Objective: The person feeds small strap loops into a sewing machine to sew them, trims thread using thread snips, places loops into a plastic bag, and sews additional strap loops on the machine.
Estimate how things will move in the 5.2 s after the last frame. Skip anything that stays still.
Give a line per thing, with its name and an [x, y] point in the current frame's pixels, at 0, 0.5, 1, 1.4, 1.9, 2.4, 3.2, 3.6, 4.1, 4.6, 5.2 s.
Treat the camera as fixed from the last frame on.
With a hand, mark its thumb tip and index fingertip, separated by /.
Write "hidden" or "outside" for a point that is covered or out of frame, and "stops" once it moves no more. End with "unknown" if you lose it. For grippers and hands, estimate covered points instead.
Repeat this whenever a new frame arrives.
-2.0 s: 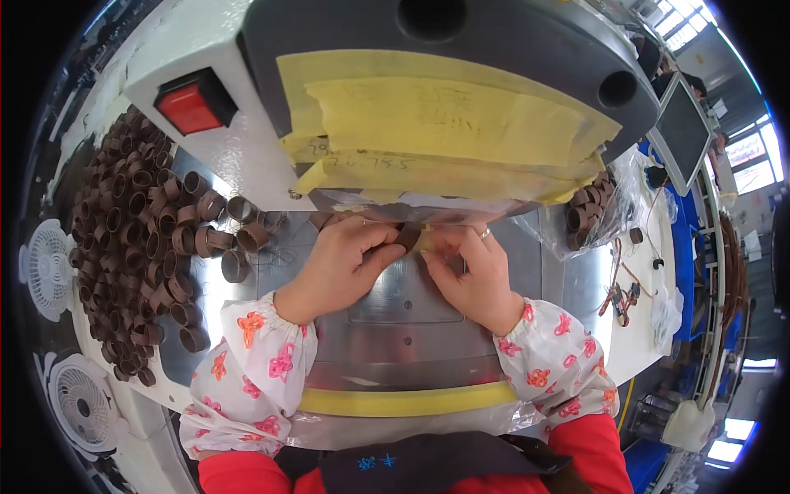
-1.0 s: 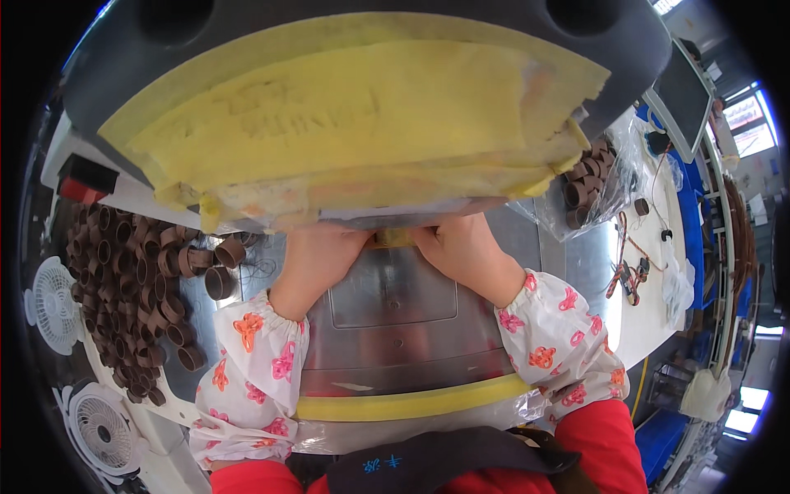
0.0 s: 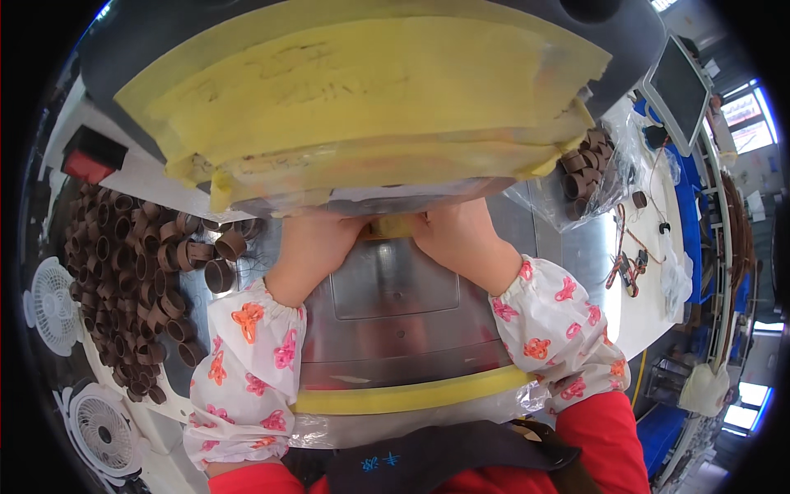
brown strap loop: hidden hidden [394, 253] [399, 242] [385, 228] hidden hidden hidden hidden [264, 281] [244, 251]
left hand: [372, 217]/[367, 203] [376, 211]/[371, 199] [390, 244]/[371, 231] [383, 228]/[383, 223] [374, 236]/[376, 211] [369, 224]/[376, 206] [361, 220]/[366, 207] [358, 223]/[361, 213] [379, 212]/[362, 215] [270, 277]/[264, 266] [364, 227]/[356, 201]
right hand: [408, 206]/[414, 208] [412, 203]/[413, 208] [408, 241]/[413, 233] [399, 238]/[399, 230] [403, 237]/[398, 225] [417, 213]/[403, 193] [422, 211]/[422, 203] [416, 211]/[417, 203] [413, 205]/[415, 205] [292, 274]/[296, 268] [517, 106]/[519, 99]

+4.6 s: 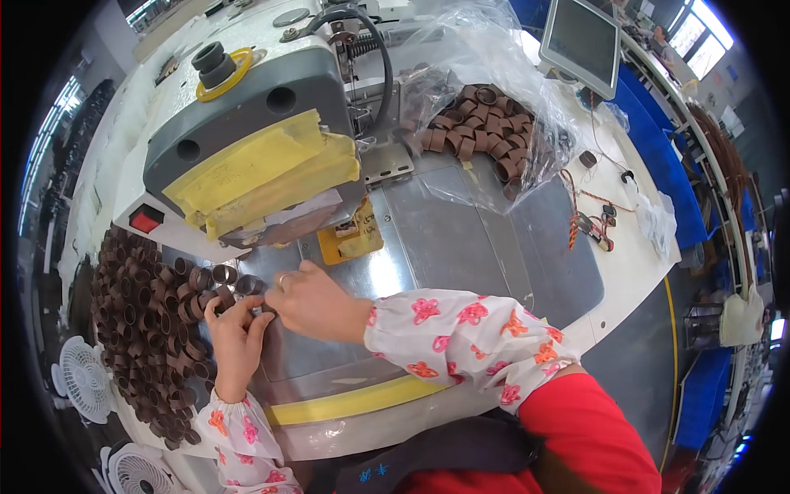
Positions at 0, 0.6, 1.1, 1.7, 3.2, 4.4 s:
brown strap loop: [258, 308] [237, 282] [237, 282] [237, 282] hidden hidden
left hand: [269, 314]/[263, 306] [334, 259]/[323, 239] [349, 234]/[342, 232] [355, 265]/[351, 259] [333, 249]/[328, 235] [351, 240]/[339, 213]
right hand: [286, 308]/[288, 302] [438, 121]/[439, 114] [441, 151]/[443, 153] [376, 256]/[364, 244] [364, 233]/[355, 221] [373, 231]/[374, 225]

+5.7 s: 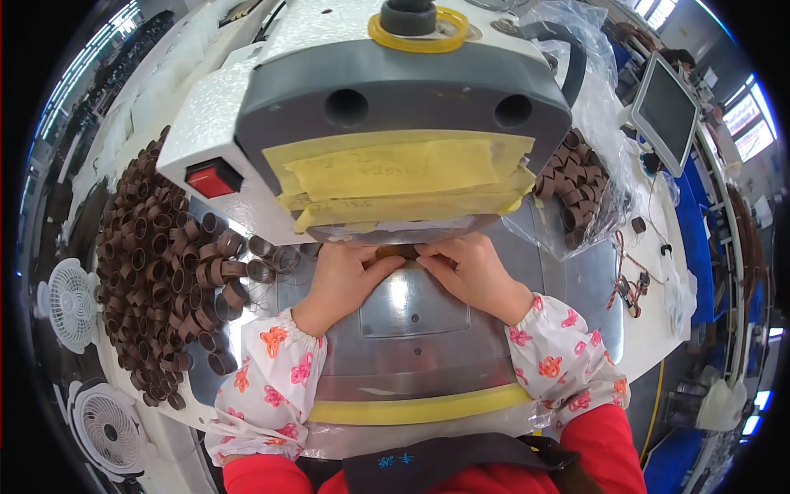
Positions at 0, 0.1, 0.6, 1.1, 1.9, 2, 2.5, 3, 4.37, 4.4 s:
brown strap loop: [402, 252] [409, 253] hidden hidden hidden hidden [355, 274] hidden hidden hidden
left hand: [398, 263]/[391, 254] [395, 260]/[386, 253] [388, 254]/[390, 242] [385, 252]/[386, 245] [387, 247]/[390, 238] [395, 245]/[395, 236] [346, 277]/[342, 266] [348, 279]/[352, 244] [398, 255]/[395, 249] [397, 254]/[393, 249]
right hand: [427, 261]/[424, 253] [427, 255]/[424, 248] [432, 248]/[420, 229] [431, 243]/[429, 234] [425, 238]/[427, 243] [430, 239]/[431, 242] [369, 281]/[376, 275] [486, 236]/[496, 230] [431, 256]/[424, 248] [432, 255]/[425, 248]

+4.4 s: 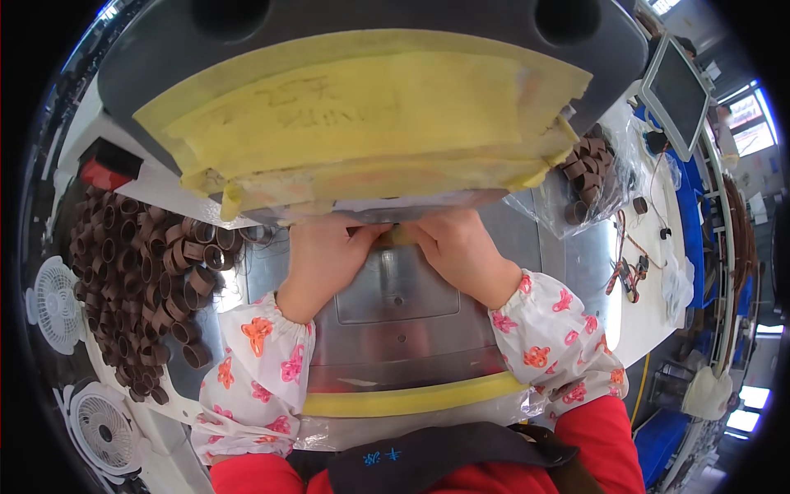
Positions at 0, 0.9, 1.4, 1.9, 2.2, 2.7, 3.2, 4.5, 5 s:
brown strap loop: [393, 227] hidden hidden [389, 212] [387, 266] [377, 294] [386, 232] hidden hidden
left hand: [377, 227]/[374, 221] [372, 222]/[362, 227] [372, 219]/[362, 217] [380, 214]/[364, 206] [388, 255]/[369, 245] [387, 237]/[390, 228] [378, 242]/[374, 221] [375, 220]/[368, 221] [372, 220]/[369, 215]
right hand: [416, 228]/[409, 220] [412, 214]/[416, 209] [405, 213]/[408, 215] [409, 208]/[413, 207] [403, 241]/[413, 235] [388, 297]/[384, 291] [408, 244]/[406, 230] [414, 212]/[415, 211] [407, 211]/[410, 214]

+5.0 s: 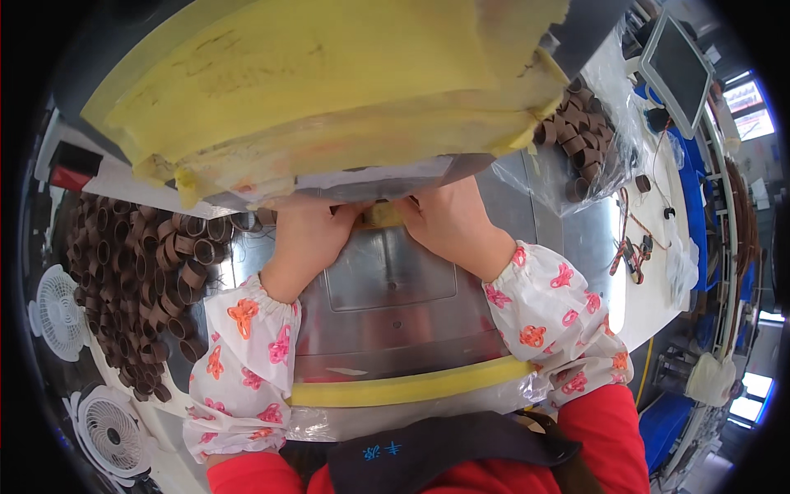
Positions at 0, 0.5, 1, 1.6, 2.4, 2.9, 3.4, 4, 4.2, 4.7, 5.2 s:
brown strap loop: hidden [363, 198] [262, 221] stops
left hand: [365, 201]/[362, 196] [353, 207]/[337, 205] [249, 259]/[240, 237] [436, 488]/[438, 448] [429, 491]/[407, 483] outside [440, 491]/[452, 473] [444, 485]/[447, 483] [440, 493]/[446, 486] [339, 418]/[349, 396] [201, 245]/[199, 226]
right hand: [400, 191]/[403, 194] [382, 210]/[388, 208] [336, 253]/[341, 243] outside/[545, 488] [496, 466]/[509, 451] [496, 451]/[510, 446] [487, 461]/[498, 454] outside/[492, 493] outside/[505, 490] [528, 389]/[533, 376] [606, 242]/[599, 279]

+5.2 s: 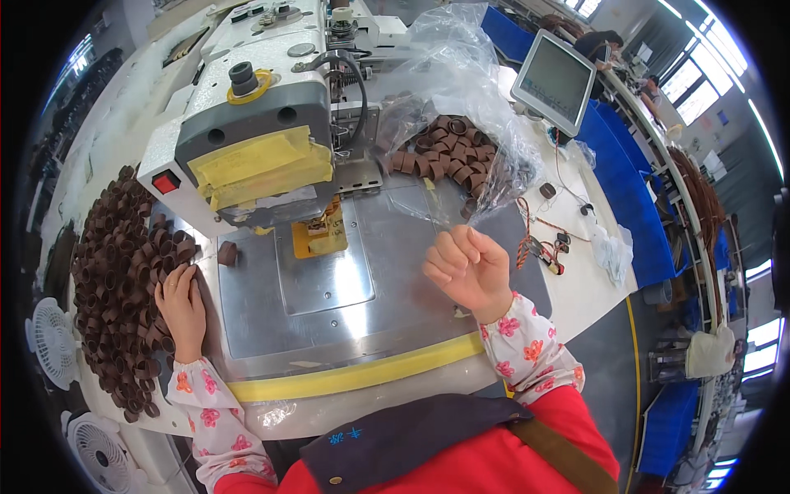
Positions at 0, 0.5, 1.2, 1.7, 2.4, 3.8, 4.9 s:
left hand: [191, 284]/[189, 269] [191, 289]/[187, 277] [378, 394]/[373, 418] [377, 412]/[377, 425] [372, 409]/[370, 418] [374, 412]/[369, 417] [379, 409]/[373, 415]
right hand: [471, 230]/[476, 260] [474, 264]/[469, 271] [397, 382]/[389, 385] [404, 397]/[391, 404] [402, 397]/[388, 402] [407, 392]/[387, 397] [405, 380]/[395, 369]

